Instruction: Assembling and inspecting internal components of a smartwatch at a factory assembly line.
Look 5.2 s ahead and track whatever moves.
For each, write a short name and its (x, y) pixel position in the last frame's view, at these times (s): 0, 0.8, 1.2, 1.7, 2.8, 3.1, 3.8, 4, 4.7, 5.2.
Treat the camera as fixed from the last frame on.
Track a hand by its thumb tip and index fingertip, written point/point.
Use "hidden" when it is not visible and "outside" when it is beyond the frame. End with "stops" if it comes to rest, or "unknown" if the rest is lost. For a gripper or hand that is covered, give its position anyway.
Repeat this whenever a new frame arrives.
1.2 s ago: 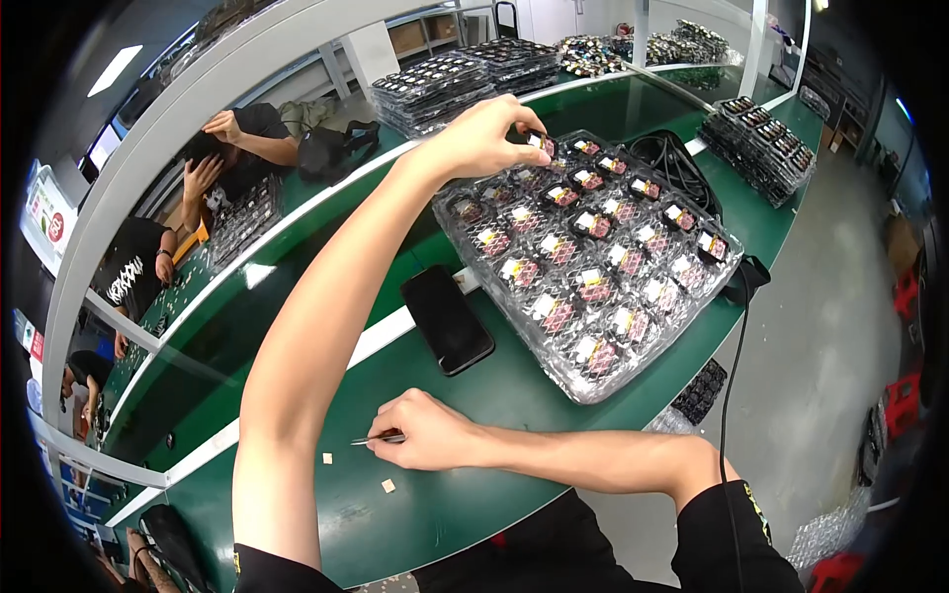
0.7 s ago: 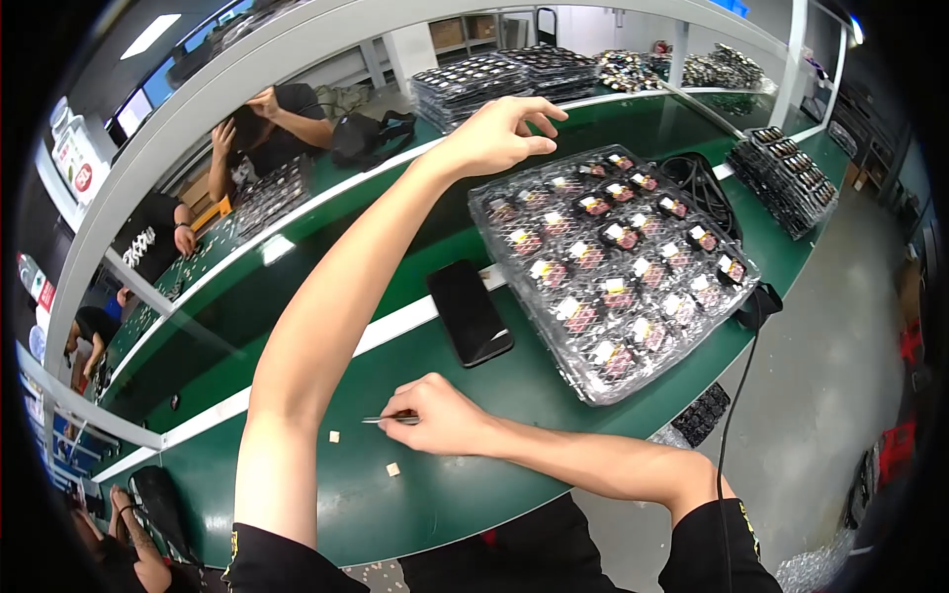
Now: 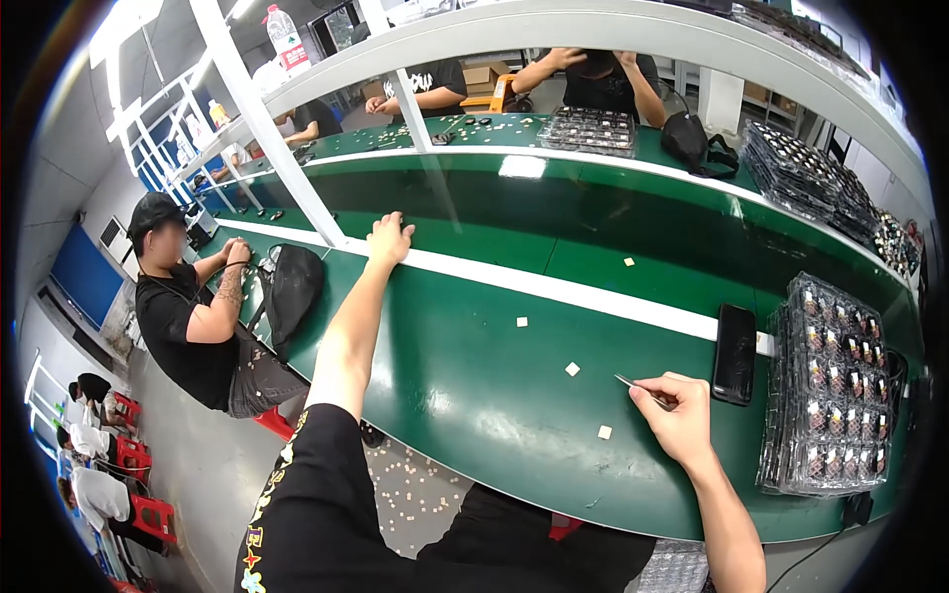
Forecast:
metal tweezers: (642, 390) (654, 382) (655, 376) (641, 391) (637, 409) stops
open black smartwatch case with red circuit board: (515, 274) (554, 309) (601, 376) (603, 387) (601, 395) (599, 397) stops
left hand: (407, 225)/(396, 211) (540, 315)/(559, 278) (588, 400)/(613, 339) (590, 409)/(608, 373) (585, 418)/(601, 382) (581, 417)/(599, 381) (575, 418)/(598, 387) stops
right hand: (634, 392)/(636, 384) (647, 384)/(646, 380) (653, 379)/(649, 377) (640, 395)/(638, 388) (634, 409)/(631, 393) (631, 408)/(629, 393) (629, 411)/(626, 402) stops

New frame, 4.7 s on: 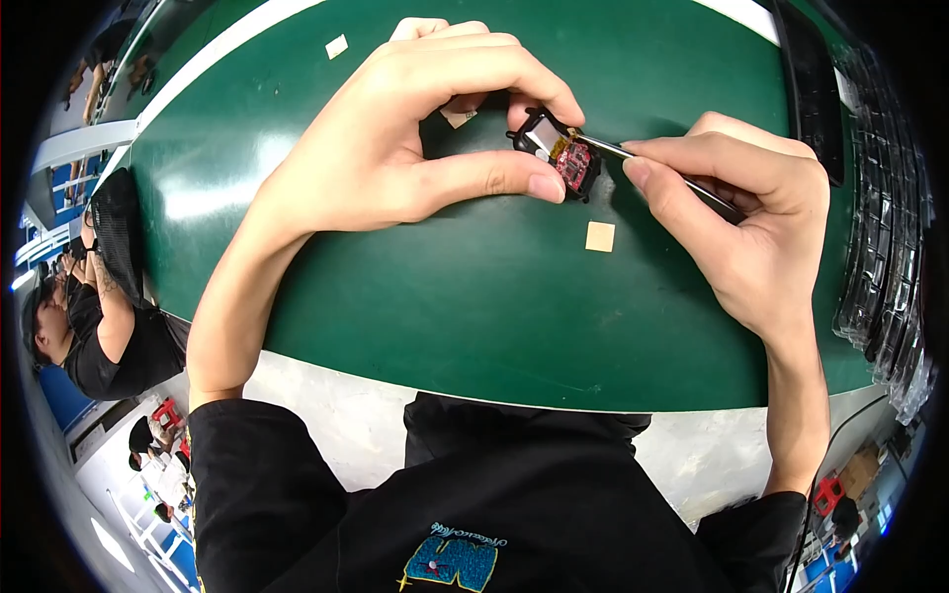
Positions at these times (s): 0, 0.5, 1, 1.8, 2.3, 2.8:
metal tweezers: (655, 170) (655, 173) (653, 169) (669, 170) (658, 122) (640, 114)
open black smartwatch case with red circuit board: (559, 153) (557, 155) (550, 156) (546, 158) (506, 117) hidden
left hand: (530, 203)/(563, 124) (534, 207)/(556, 127) (527, 205)/(547, 116) (512, 212)/(551, 123) (505, 170)/(518, 80) unknown
right hand: (644, 174)/(634, 152) (644, 174)/(635, 152) (640, 176)/(628, 155) (654, 177)/(642, 153) (652, 126)/(643, 110) (645, 130)/(638, 138)

